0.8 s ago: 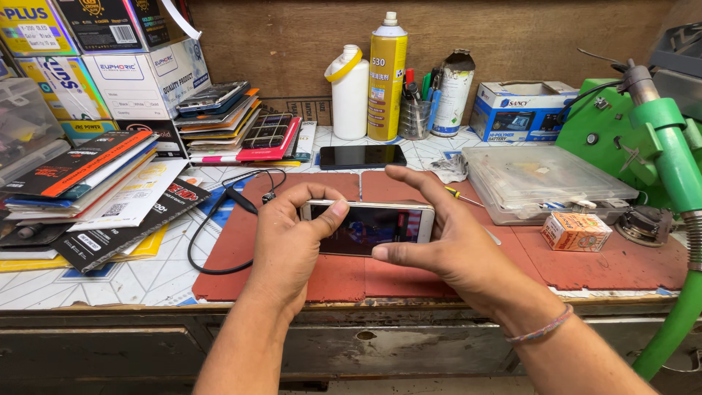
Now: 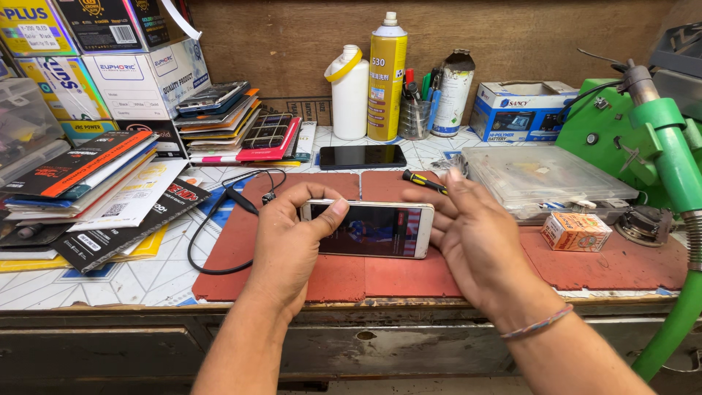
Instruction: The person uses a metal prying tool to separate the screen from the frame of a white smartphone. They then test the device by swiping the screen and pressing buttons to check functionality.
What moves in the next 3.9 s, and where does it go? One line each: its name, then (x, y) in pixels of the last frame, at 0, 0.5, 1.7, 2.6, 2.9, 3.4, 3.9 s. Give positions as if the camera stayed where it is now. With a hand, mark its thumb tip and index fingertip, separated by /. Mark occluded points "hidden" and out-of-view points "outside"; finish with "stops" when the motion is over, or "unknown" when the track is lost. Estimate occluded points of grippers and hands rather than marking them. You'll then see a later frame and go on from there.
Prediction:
right hand: (462, 177)/(438, 185) (476, 196)/(468, 187) (475, 178)/(459, 183) (409, 214)/(396, 195) (405, 219)/(396, 193) (404, 222)/(390, 210) (405, 223)/(390, 212)

